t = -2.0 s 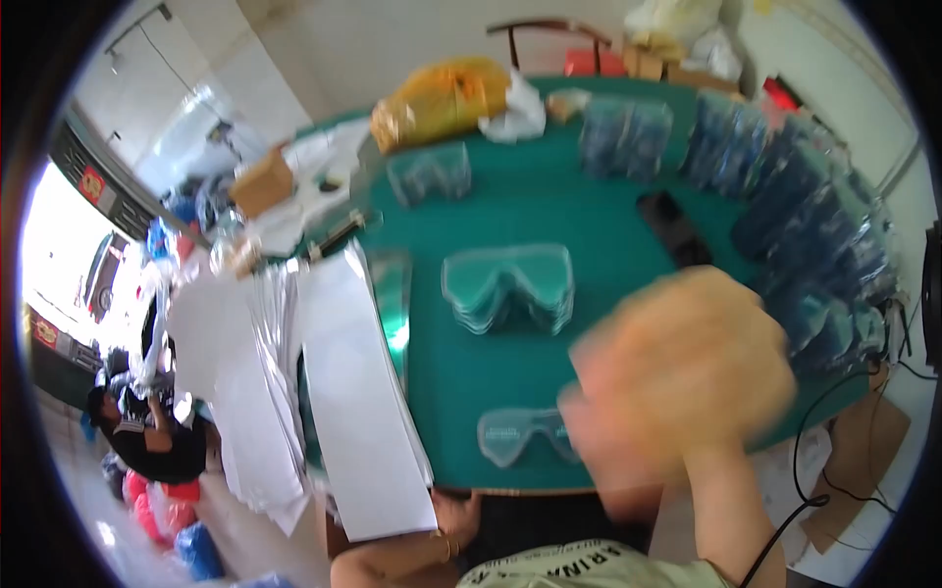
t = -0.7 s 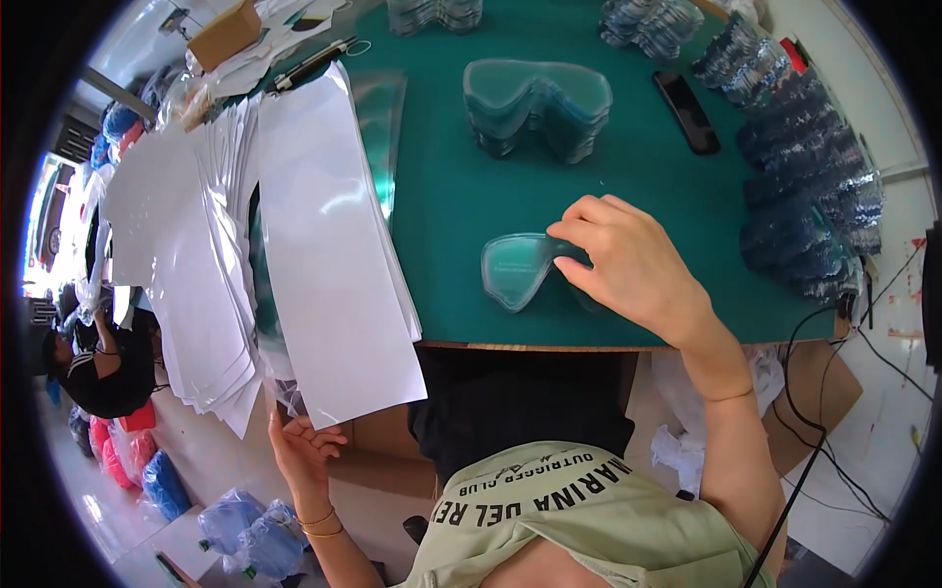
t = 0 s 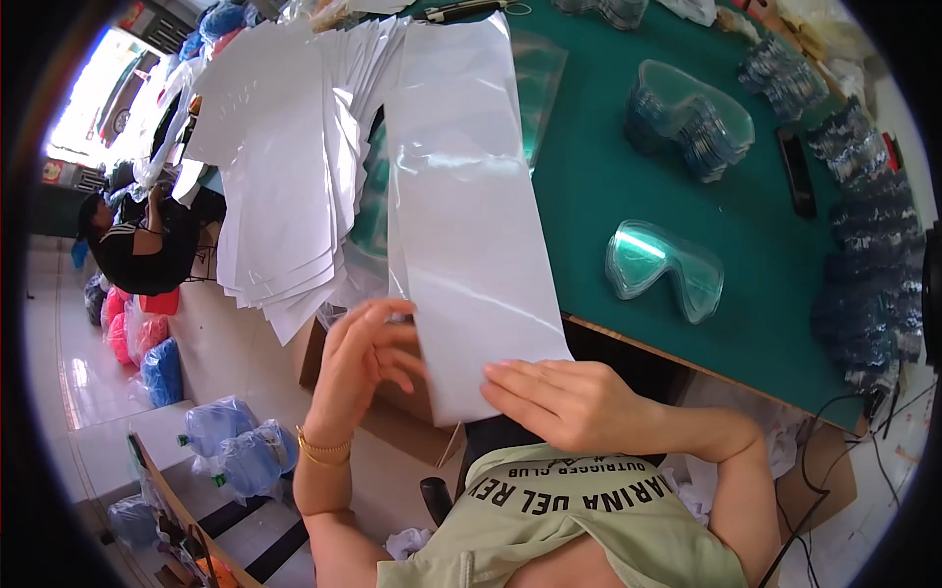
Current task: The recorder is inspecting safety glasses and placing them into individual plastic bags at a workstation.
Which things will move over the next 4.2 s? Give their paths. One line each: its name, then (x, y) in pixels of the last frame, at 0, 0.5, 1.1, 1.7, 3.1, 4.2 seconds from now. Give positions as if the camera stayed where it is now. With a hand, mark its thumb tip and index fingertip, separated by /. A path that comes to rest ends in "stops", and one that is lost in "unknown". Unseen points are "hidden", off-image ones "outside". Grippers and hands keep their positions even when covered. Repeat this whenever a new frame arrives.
white glossy backing sheet: (468, 235) (476, 278) (556, 248) (274, 156) (257, 129) (257, 129)
clear printed protective film: hidden hidden hidden (776, 295) (677, 290) (695, 335)
left hand: (381, 311)/(414, 308) (438, 238)/(445, 230) (507, 310)/(467, 312) (248, 111)/(232, 112) (623, 257)/(671, 259) (649, 323)/(654, 316)
right hand: (528, 406)/(501, 385) (527, 354)/(521, 323) (539, 301)/(539, 287) (802, 307)/(785, 287) (708, 335)/(720, 266) (730, 356)/(733, 353)

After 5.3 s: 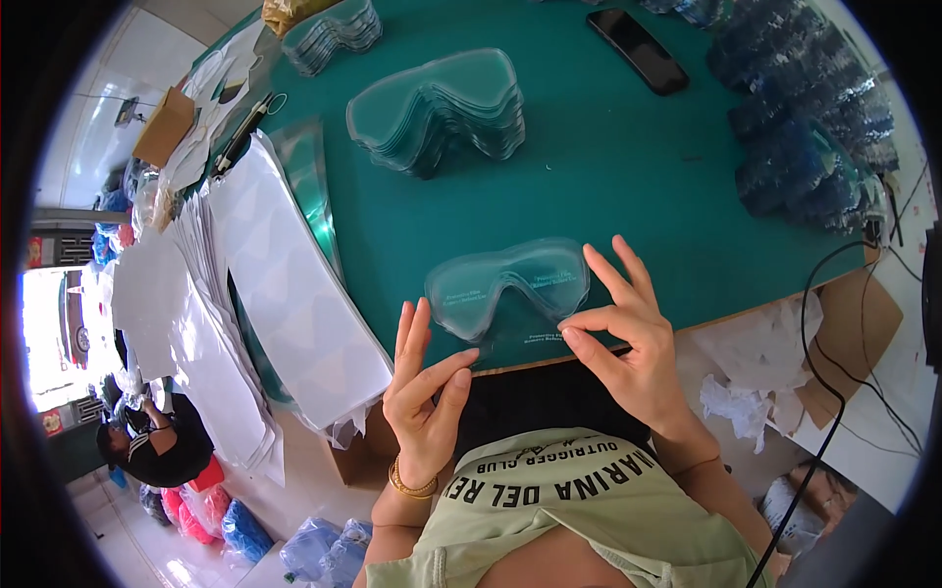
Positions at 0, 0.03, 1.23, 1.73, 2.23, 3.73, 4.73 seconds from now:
clear printed protective film: (518, 338) (518, 338) (512, 310) (505, 278) (502, 280) (503, 278) (514, 273)
left hand: (466, 370)/(474, 351) (467, 371)/(475, 353) (453, 331)/(460, 319) (434, 303)/(445, 292) (443, 289)/(434, 257) (454, 302)/(401, 255) (545, 336)/(559, 273)
right hand: (574, 333)/(574, 327) (574, 335)/(575, 330) (586, 293)/(577, 284) (575, 259)/(567, 254) (562, 264)/(555, 252) (560, 275)/(554, 262) (612, 243)/(599, 225)

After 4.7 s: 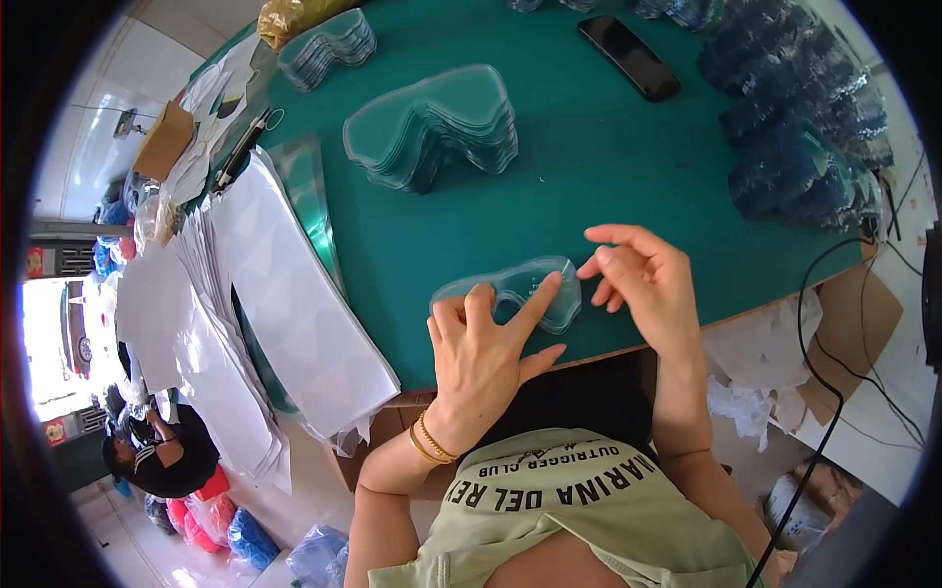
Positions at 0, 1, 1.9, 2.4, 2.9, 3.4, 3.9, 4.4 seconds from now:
left hand: (541, 344)/(552, 284) (503, 391)/(501, 366) (493, 343)/(498, 329) (492, 344)/(492, 328) (497, 343)/(500, 328) (503, 334)/(501, 319) (494, 341)/(498, 328) (493, 342)/(497, 328)
right hand: (603, 253)/(590, 236) (581, 156)/(572, 158) (592, 102)/(585, 120) (599, 98)/(589, 111) (601, 99)/(591, 111) (595, 105)/(580, 115) (601, 101)/(586, 99) (596, 100)/(582, 95)

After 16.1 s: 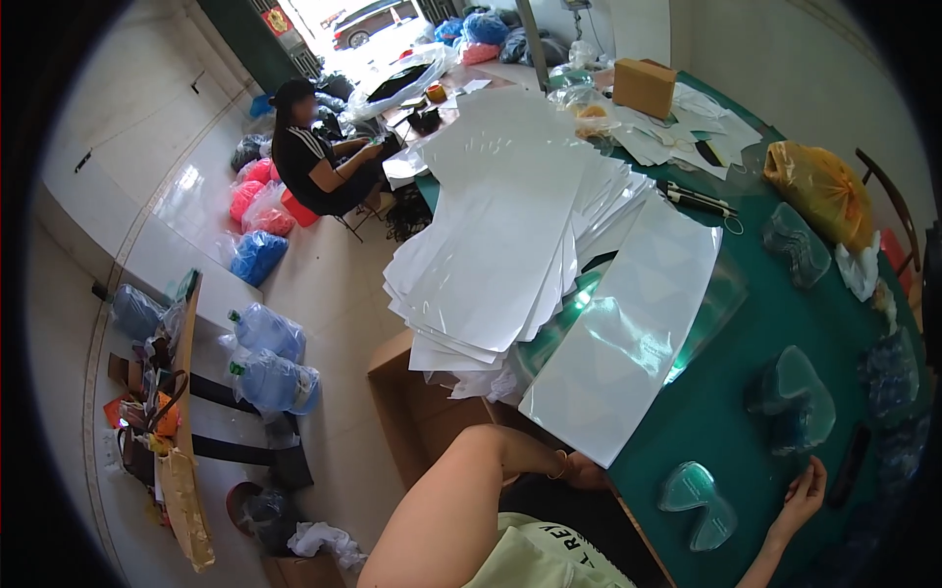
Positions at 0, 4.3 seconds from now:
right hand: (816, 467)/(813, 457) (806, 486)/(831, 449)

